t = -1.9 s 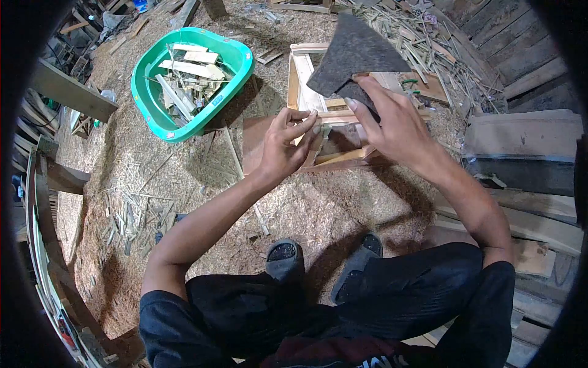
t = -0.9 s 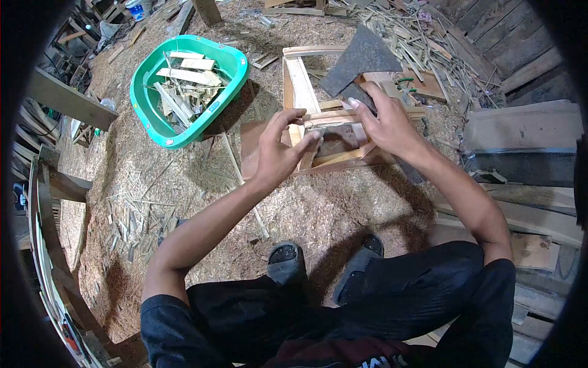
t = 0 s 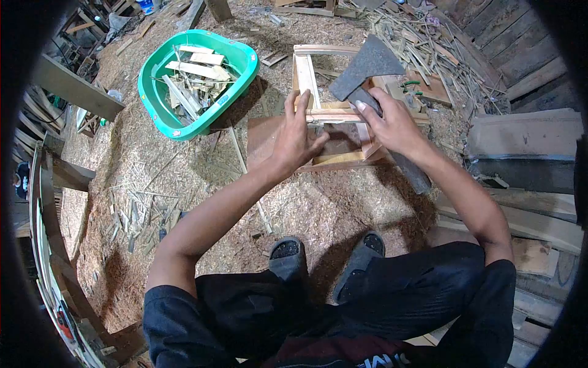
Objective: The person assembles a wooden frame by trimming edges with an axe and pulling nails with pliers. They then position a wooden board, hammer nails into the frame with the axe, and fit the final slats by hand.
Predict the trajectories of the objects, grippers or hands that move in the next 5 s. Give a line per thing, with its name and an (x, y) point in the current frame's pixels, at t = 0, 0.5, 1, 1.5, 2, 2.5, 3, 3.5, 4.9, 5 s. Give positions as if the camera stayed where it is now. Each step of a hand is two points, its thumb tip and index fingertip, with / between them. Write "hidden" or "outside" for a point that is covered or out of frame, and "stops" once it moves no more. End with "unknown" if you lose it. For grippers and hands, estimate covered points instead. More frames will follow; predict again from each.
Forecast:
axe with a broad dark head: (369, 66) (348, 65) (345, 81) (341, 88) (353, 76) (362, 69) (336, 72) (330, 71) (340, 65) (340, 64)
left hand: (324, 135)/(306, 90) (324, 135)/(306, 92) (319, 134)/(305, 90) (324, 134)/(293, 103) (322, 135)/(307, 114) stops
right hand: (362, 103)/(366, 98) (344, 108)/(347, 99) (347, 121)/(350, 105) (348, 125)/(346, 107) (349, 117)/(351, 109) (352, 108)/(354, 105) (347, 117)/(346, 99) (343, 116)/(342, 94) (342, 106)/(348, 102) (341, 104)/(347, 100)

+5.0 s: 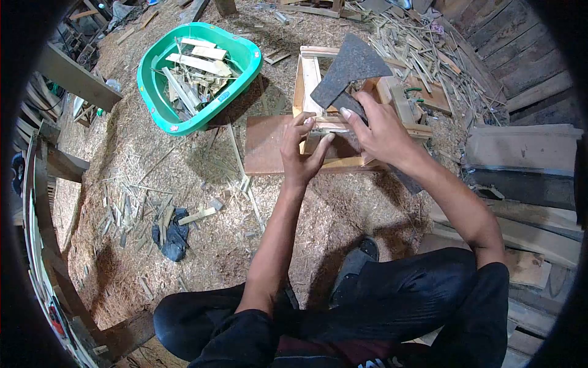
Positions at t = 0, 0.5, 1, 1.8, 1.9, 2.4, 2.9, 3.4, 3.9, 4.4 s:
axe with a broad dark head: (350, 69) (351, 69) (348, 69) (342, 83) (352, 72) (339, 85) (356, 66) (341, 86) (350, 66) (337, 96)
right hand: (348, 110)/(354, 106) (350, 110)/(355, 103) (349, 111)/(355, 108) (355, 122)/(355, 101) (356, 120)/(356, 97) (355, 126)/(354, 106) (355, 113)/(354, 91) (353, 126)/(353, 109) (356, 117)/(355, 95) (356, 126)/(355, 105)

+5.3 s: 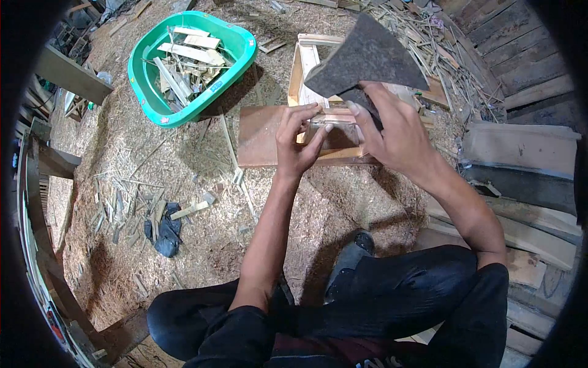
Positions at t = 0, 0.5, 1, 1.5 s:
axe with a broad dark head: (364, 60) (341, 79) (370, 62) (343, 88)
right hand: (358, 110)/(359, 89) (355, 121)/(356, 102) (363, 107)/(365, 88) (353, 117)/(356, 99)

